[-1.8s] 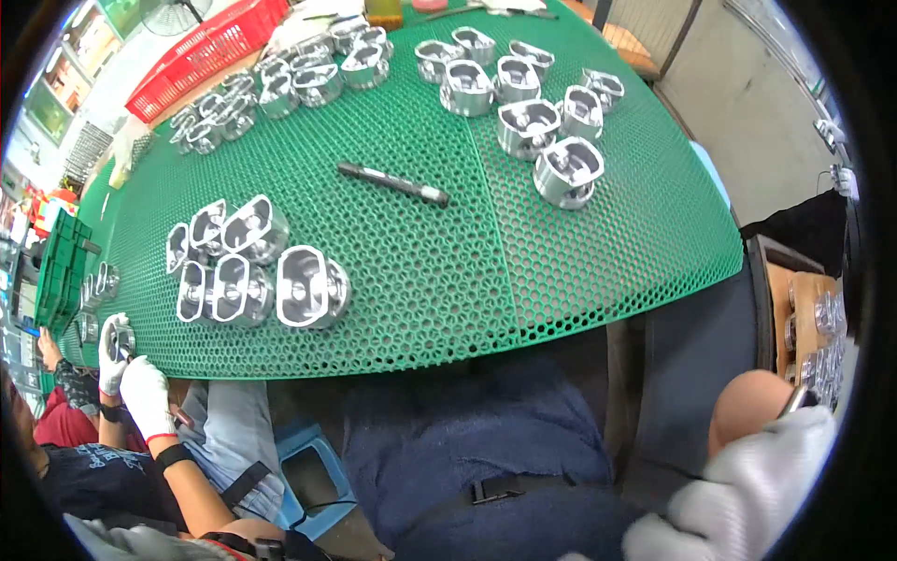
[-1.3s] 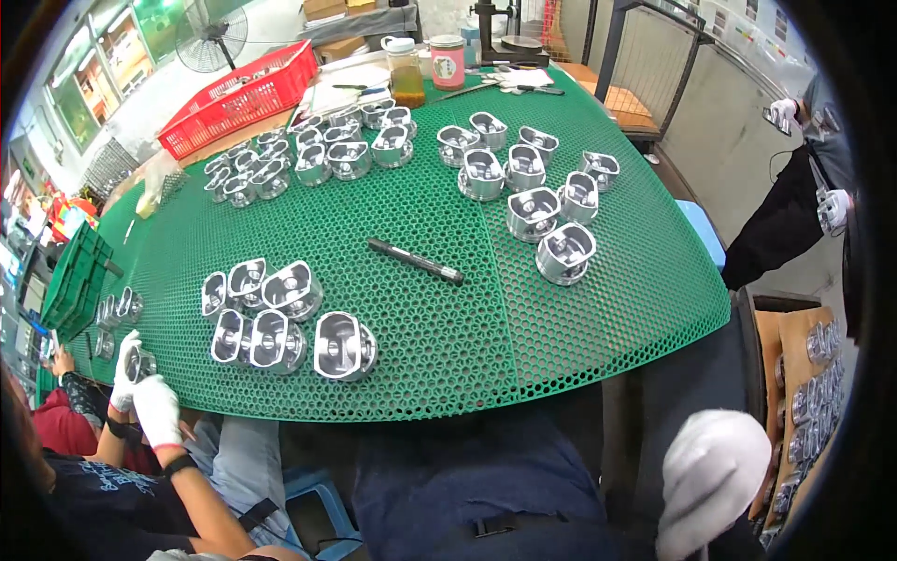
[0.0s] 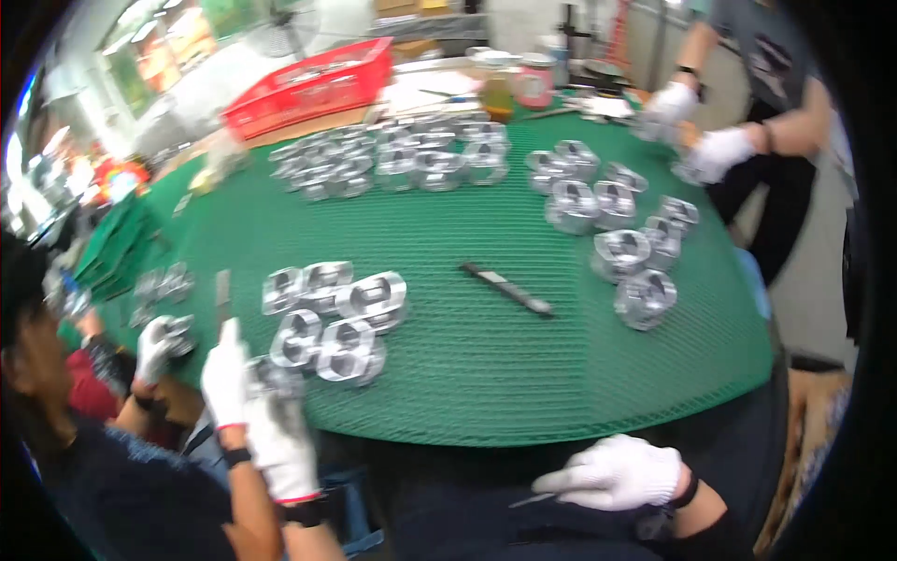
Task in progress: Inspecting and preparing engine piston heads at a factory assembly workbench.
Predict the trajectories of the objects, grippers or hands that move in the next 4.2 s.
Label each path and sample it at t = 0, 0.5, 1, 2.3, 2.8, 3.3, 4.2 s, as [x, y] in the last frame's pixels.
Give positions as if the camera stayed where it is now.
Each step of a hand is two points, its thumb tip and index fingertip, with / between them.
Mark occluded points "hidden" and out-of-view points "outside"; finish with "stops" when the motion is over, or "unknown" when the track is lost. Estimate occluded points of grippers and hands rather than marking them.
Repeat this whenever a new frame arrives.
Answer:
thin metal deburring tool: [540, 498] [635, 328] [552, 467] [568, 386] [570, 387] [582, 397] hidden
silver piston: [275, 379] [255, 340] stops
silver piston: [645, 299] [637, 300] [478, 480] [462, 445] [441, 444] [293, 389] [176, 342]
silver piston: [619, 254] [619, 254] [619, 254] [619, 254] [619, 254] [619, 254] [536, 425]
left hand: [285, 406]/[264, 390] [406, 461]/[381, 417] [427, 491]/[451, 431] [384, 434]/[479, 421] [477, 480]/[366, 402] [312, 426]/[272, 404] [425, 469]/[444, 397]
right hand: [567, 501]/[539, 484] [627, 339]/[629, 312] [568, 481]/[545, 451] [581, 404]/[557, 391] [582, 404]/[560, 392] [592, 407]/[570, 394] [574, 454]/[558, 444]

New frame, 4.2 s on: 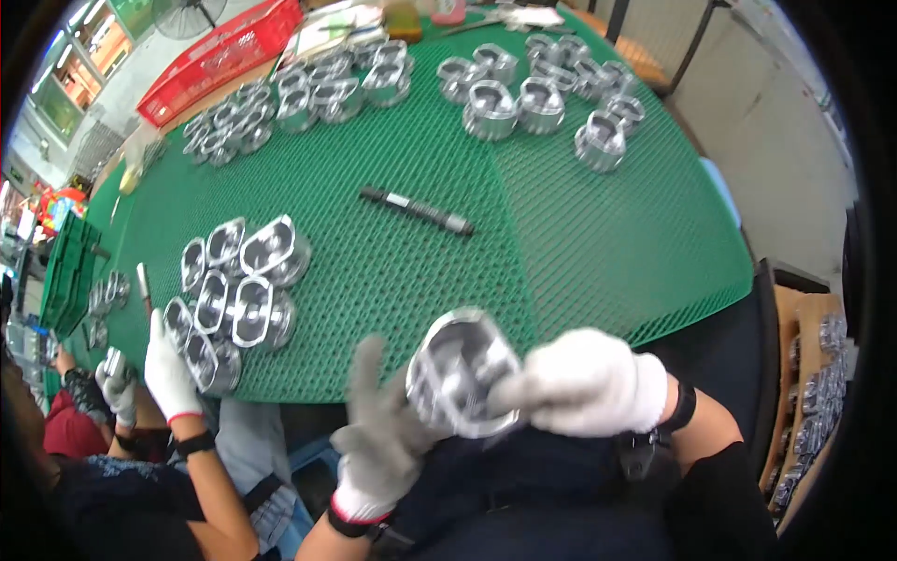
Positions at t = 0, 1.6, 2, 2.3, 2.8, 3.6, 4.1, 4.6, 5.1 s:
thin metal deburring tool: hidden [524, 314] [542, 319] [545, 315] [587, 305] hidden hidden hidden hidden
silver piston: [464, 374] [353, 403] [215, 417] [201, 375] [182, 336] stops
silver piston: [600, 140] [600, 140] [600, 140] [600, 140] [600, 140] [589, 159] [568, 167] [499, 342] [465, 274]
silver piston: [541, 105] [541, 105] [541, 105] [541, 105] [541, 105] [541, 105] [545, 113] [438, 301] [400, 229]
silver piston: [624, 115] [624, 115] [624, 115] [624, 115] [624, 115] [614, 112] [587, 164] [532, 257] [496, 205]
left hand: [332, 439]/[368, 347] [279, 406]/[355, 352] [189, 422]/[195, 399] [194, 388]/[192, 370] [219, 395]/[180, 379] [320, 359]/[321, 335] [338, 352]/[338, 333] [356, 358]/[350, 343] [351, 425]/[345, 393]
right hand: [523, 405]/[498, 396] [538, 330]/[506, 320] [555, 333]/[527, 324] [557, 330]/[529, 322] [591, 328]/[567, 286] [589, 142]/[572, 124] [564, 130]/[562, 135] [489, 323]/[485, 309] [508, 326]/[489, 307]

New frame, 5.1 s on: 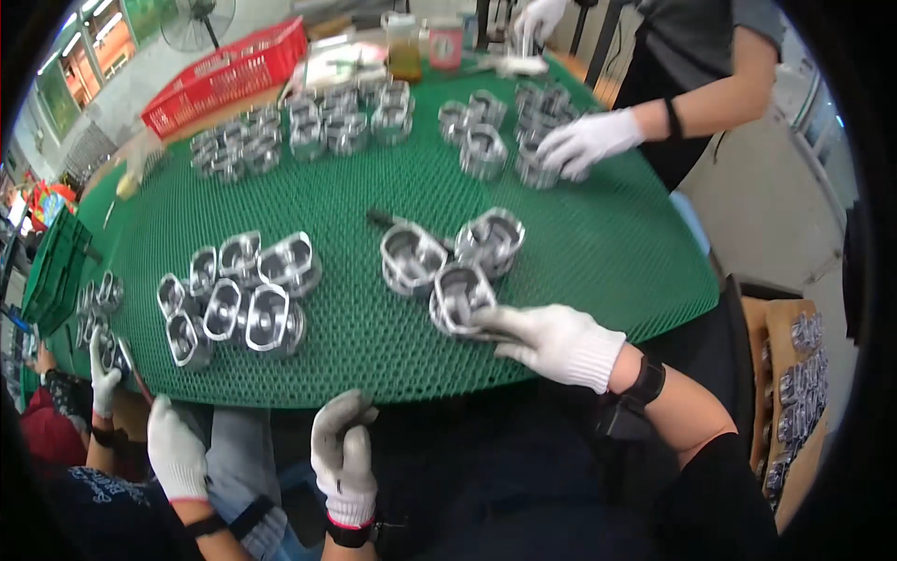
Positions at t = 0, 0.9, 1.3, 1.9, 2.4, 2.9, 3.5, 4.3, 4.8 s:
thin metal deburring tool: hidden [518, 427] [465, 458] [453, 409] [500, 344] [506, 347] [496, 357] [484, 443] [482, 443]
silver piston: [462, 299] [392, 449] [406, 451] [425, 466] [371, 409] [344, 416] [234, 377] [230, 362] [230, 362]
silver piston: [412, 258] [411, 270] [411, 270] [411, 270] [411, 270] [411, 270] [411, 270] [392, 448] [425, 450]
left hand: [360, 431]/[355, 402] [356, 467]/[347, 391] [407, 487]/[364, 407] [320, 426]/[444, 414] [296, 409]/[394, 374] [408, 445]/[285, 380] [251, 402]/[217, 386] [382, 470]/[347, 386] [425, 494]/[376, 401]
right hand: [500, 342]/[484, 326] [553, 427]/[515, 418] [516, 442]/[485, 432] [504, 394]/[470, 385] [520, 360]/[492, 348] [523, 360]/[494, 352] [514, 367]/[492, 357] [490, 450]/[460, 413] [530, 431]/[499, 429]

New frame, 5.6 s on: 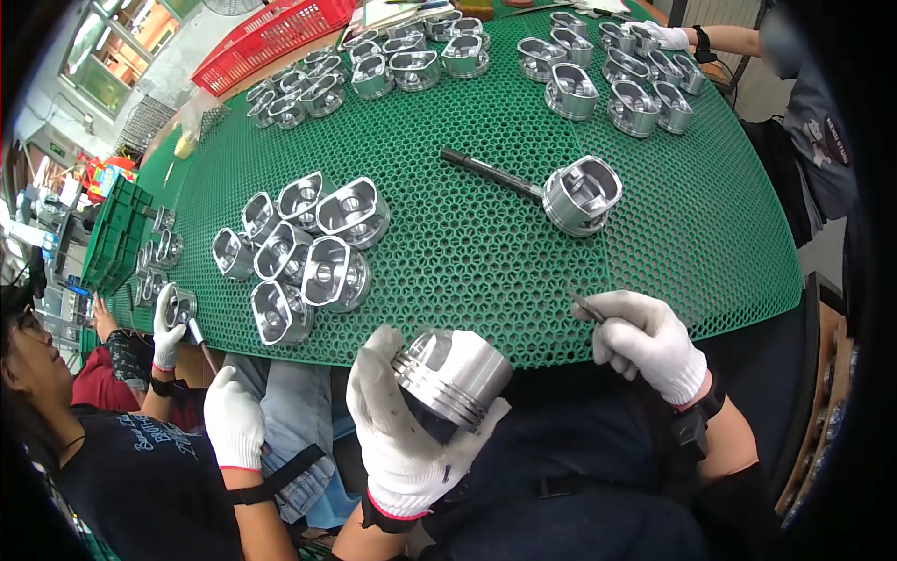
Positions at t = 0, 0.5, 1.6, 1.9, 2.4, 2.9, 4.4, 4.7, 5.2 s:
thin metal deburring tool: [589, 309] [600, 302] [562, 495] [545, 429] [546, 384] [582, 296] hidden hidden hidden
silver piston: [451, 379] [444, 371] [425, 260] stops
silver piston: [582, 195] [582, 195] [495, 419] [484, 433] [521, 439] [260, 357] [229, 285] [182, 291] [182, 291]
silver piston: [632, 108] [632, 108] [632, 108] [632, 108] [632, 108] [632, 108] [632, 108] [632, 108] [633, 158]
left hand: [493, 408]/[363, 346] [357, 354]/[489, 338] [450, 432]/[455, 332] [481, 470]/[437, 362] [463, 412]/[531, 385] [271, 362]/[254, 335] [221, 285]/[228, 269] [225, 324]/[213, 310] [396, 414]/[383, 364]
right hand: [605, 328]/[579, 310] [616, 323]/[586, 308] [578, 460]/[531, 457] [595, 426]/[569, 404] [609, 378]/[579, 359] [610, 311]/[590, 285] [698, 82]/[689, 64] [636, 162]/[625, 119] [644, 183]/[651, 174]

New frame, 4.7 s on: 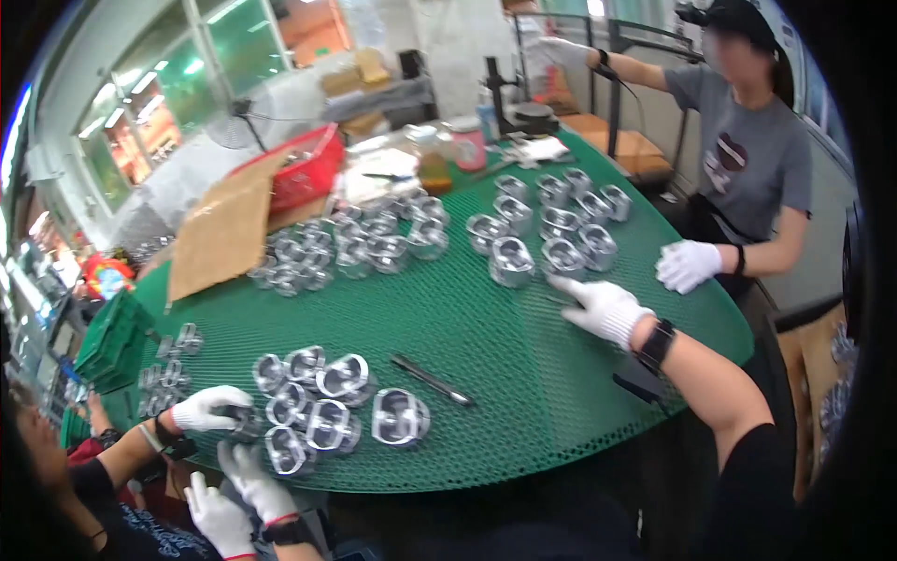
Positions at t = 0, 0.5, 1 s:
silver piston: [562, 261] [560, 314] [430, 510]
left hand: [239, 454]/[226, 441] [391, 519]/[379, 487] [418, 538]/[394, 471]
right hand: [567, 313]/[557, 278] [571, 332]/[578, 321] [547, 502]/[516, 476]

